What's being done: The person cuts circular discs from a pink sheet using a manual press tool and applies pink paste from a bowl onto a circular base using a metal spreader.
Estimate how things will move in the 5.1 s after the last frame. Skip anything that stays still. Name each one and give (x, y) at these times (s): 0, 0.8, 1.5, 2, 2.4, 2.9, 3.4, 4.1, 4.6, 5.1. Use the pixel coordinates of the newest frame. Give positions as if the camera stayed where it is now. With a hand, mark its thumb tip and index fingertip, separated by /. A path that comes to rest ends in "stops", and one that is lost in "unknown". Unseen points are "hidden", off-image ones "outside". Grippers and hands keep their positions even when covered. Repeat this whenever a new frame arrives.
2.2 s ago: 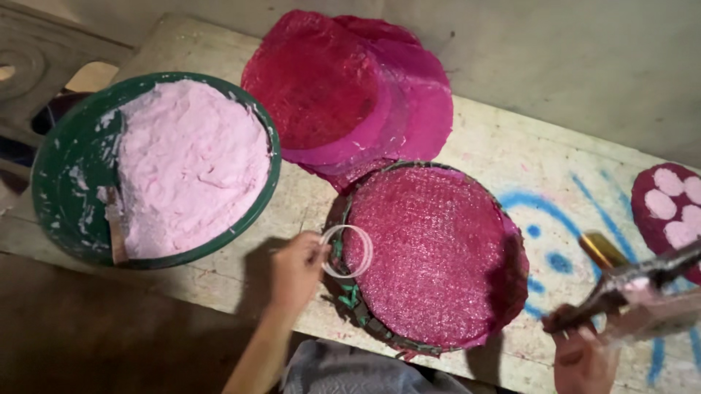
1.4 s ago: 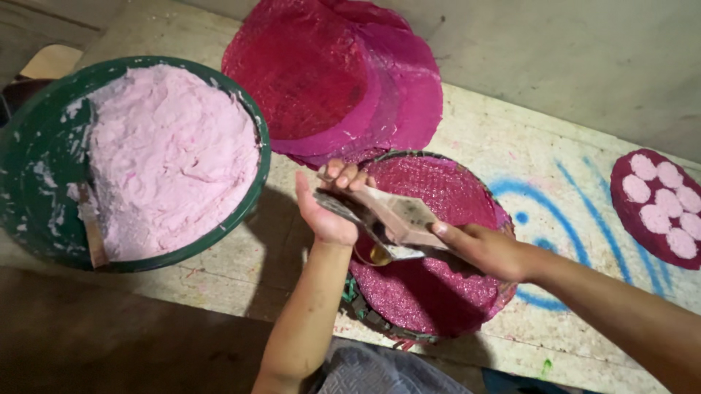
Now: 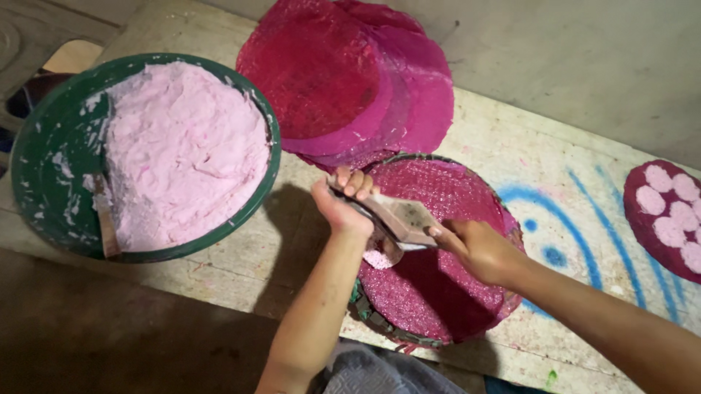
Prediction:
hand press with brass barrel: (396, 221) (450, 205) (540, 237) (374, 288) (352, 309) (316, 337) (195, 271) (102, 212) (23, 161) outside
thin white ring mold: (381, 250) (385, 245) (401, 206) (404, 198) (408, 195) (405, 190) (403, 185) stops
flat spreader knife: (105, 217) (105, 217) (105, 217) (105, 217) (105, 217) (105, 217) (105, 217) (105, 217) (111, 193) (117, 171)
left hand: (321, 174)/(340, 186) (390, 263)/(360, 205) (411, 238)/(387, 169) (378, 311)/(411, 268) (382, 317)/(405, 274) (337, 339)/(359, 297) (200, 272)/(236, 250) (135, 282)/(159, 275) outside/(10, 187) outside
right hand: (430, 231)/(441, 248) (489, 256)/(457, 251) (554, 299)/(511, 274) (424, 290)/(416, 285) (411, 177)/(413, 175) (304, 199)/(294, 190) (320, 240)/(324, 199) outside/(19, 278) (177, 85)/(155, 58) (165, 179)/(177, 178)

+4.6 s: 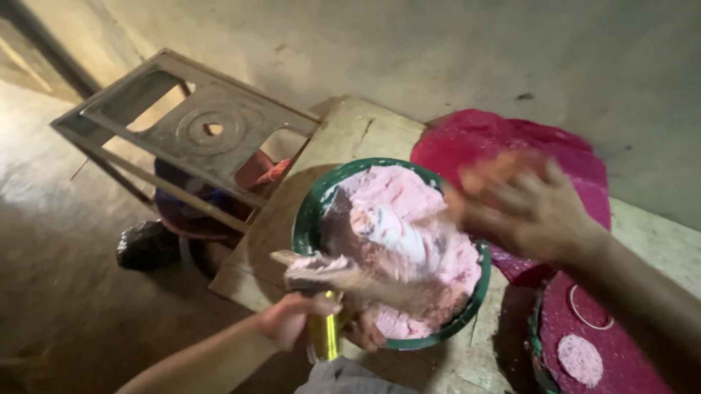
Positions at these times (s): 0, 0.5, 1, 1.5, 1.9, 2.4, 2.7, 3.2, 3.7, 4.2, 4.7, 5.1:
hand press with brass barrel: (356, 274) (268, 197) (283, 193) (283, 191) (282, 191) (276, 192) (276, 190) (275, 189) (275, 190) (284, 198) (368, 254) (350, 217)
flat spreader knife: (352, 285) (351, 264) (404, 191) (359, 214) (363, 212) (350, 274) (355, 246) (349, 266) (367, 200) (417, 225) (399, 271) (393, 246)
left hand: (323, 306)/(348, 295) (299, 218)/(289, 200) (307, 207)/(299, 188) (307, 206)/(299, 189) (306, 207)/(300, 191) (303, 207)/(297, 190) (304, 204)/(301, 195) (302, 204)/(290, 184) (302, 202)/(295, 188) (307, 206)/(285, 180) (371, 265)/(370, 229) (354, 228)/(338, 193)
right hand: (473, 222)/(461, 200) (383, 274)/(389, 273) (417, 200)/(415, 196) (366, 224)/(367, 217) (373, 228)/(371, 220) (386, 286)/(360, 268) (380, 273)/(357, 250) (369, 273)/(356, 249) (379, 219)/(375, 209) (423, 236)/(413, 222) (427, 289)/(409, 268) (414, 277)/(403, 249)

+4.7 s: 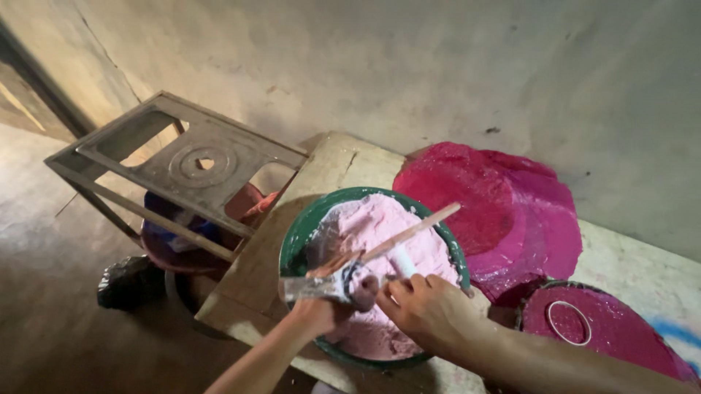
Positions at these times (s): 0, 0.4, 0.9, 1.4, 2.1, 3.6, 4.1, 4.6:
hand press with brass barrel: (356, 276) (339, 241) (329, 231) (351, 281) (290, 248) outside outside outside
thin white ring mold: (570, 323) (570, 323) (570, 323) (570, 323) (570, 323) (570, 323) (570, 323) (561, 353)
flat spreader knife: (383, 288) (378, 265) (372, 281) (380, 293) (370, 269) (347, 329) (347, 329) hidden
round base covered with magenta mesh: (600, 341) (600, 341) (600, 341) (600, 341) (600, 341) (600, 341) outside (637, 385)
left hand: (359, 286)/(357, 252) (342, 251)/(327, 219) (337, 241)/(321, 207) (349, 304)/(352, 271) (309, 272)/(299, 241) outside (560, 319)/(539, 289) (542, 376)/(551, 362)
right hand: (410, 305)/(393, 286) (398, 295)/(387, 269) (397, 302)/(390, 280) (398, 312)/(378, 289) (413, 292)/(398, 275) outside outside outside

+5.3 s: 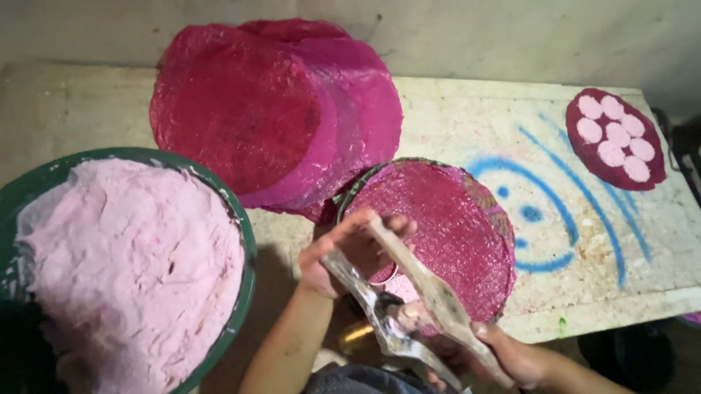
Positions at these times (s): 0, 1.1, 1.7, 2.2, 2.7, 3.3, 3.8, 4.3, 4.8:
hand press with brass barrel: (414, 315) (403, 242) (389, 243) (403, 234) (460, 231) (525, 239) (420, 198) (405, 200) (392, 192)
thin white ring mold: (377, 264) (377, 264) (377, 264) (377, 264) (377, 259) (390, 216) stops
left hand: (325, 236)/(376, 203) (316, 188)/(334, 189) (295, 185)/(322, 187) (315, 165)/(338, 170) (380, 270)/(375, 203) (398, 240)/(394, 173) (321, 134)/(355, 149) (316, 153)/(338, 165) (303, 139)/(324, 155)
right hand: (473, 322)/(430, 344) (448, 256)/(462, 283) (431, 256)/(430, 287) (438, 246)/(441, 277) (528, 276)/(476, 271) (567, 292)/(506, 254) (461, 207)/(460, 240) (437, 200)/(452, 233) (419, 198)/(425, 222)

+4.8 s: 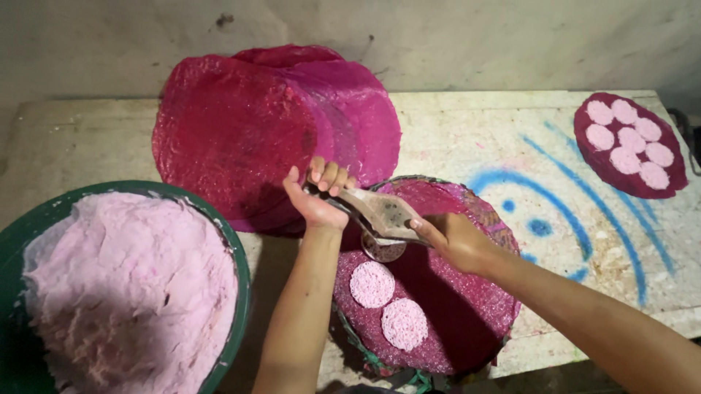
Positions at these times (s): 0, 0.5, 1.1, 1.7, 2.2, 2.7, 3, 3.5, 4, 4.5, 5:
hand press with brass barrel: (386, 216) (395, 212) (448, 205) (570, 274) (446, 333) outside outside outside outside outside (33, 339)
thin white ring mold: (383, 242) (383, 242) (385, 239) (419, 211) stops
flat spreader knife: hidden hidden hidden hidden hidden hidden hidden hidden (78, 279) (181, 364) (71, 343)
left hand: (294, 166)/(315, 181) (314, 161)/(330, 174) (401, 242)/(367, 199) (438, 240)/(421, 167) outside/(465, 347) outside outside outside outside outside (71, 353)/(15, 311)
right hand: (413, 222)/(423, 244) (426, 216)/(436, 243) (496, 240)/(466, 255) (586, 330)/(534, 312) outside outside (137, 387)/(112, 387) (113, 392)/(119, 373) (95, 277)/(81, 278) (201, 371)/(181, 362) (112, 343)/(105, 325)

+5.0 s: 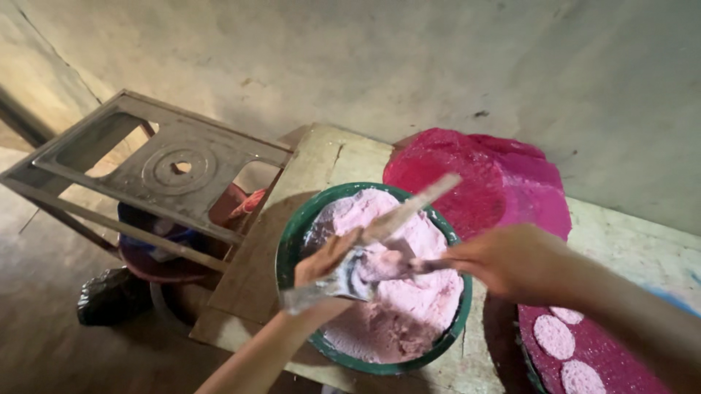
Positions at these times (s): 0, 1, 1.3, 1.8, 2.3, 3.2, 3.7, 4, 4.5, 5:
hand press with brass barrel: (356, 260) (338, 240) (325, 225) (343, 250) (305, 268) (265, 208) (543, 339) outside outside outside
flat spreader knife: (418, 266) (384, 245) (397, 271) (398, 269) (359, 275) (360, 303) (393, 330) (417, 350) (417, 350) hidden
round base covered with magenta mesh: (602, 348) (602, 348) (602, 348) (602, 348) (602, 348) (602, 348) (602, 348) (602, 348) (602, 348) (581, 361)
left hand: (370, 280)/(358, 238) (345, 247)/(330, 219) (339, 253)/(331, 217) (346, 262)/(329, 219) (326, 286)/(313, 244) (291, 232)/(278, 213) (481, 372)/(493, 345) outside/(576, 391) outside/(646, 379) (530, 294)/(529, 281)
right hand: (462, 274)/(437, 265) (405, 276)/(392, 246) (411, 298)/(403, 274) (413, 278)/(402, 270) (414, 294)/(399, 276) (387, 322)/(372, 306) (662, 324)/(607, 267) outside outside outside

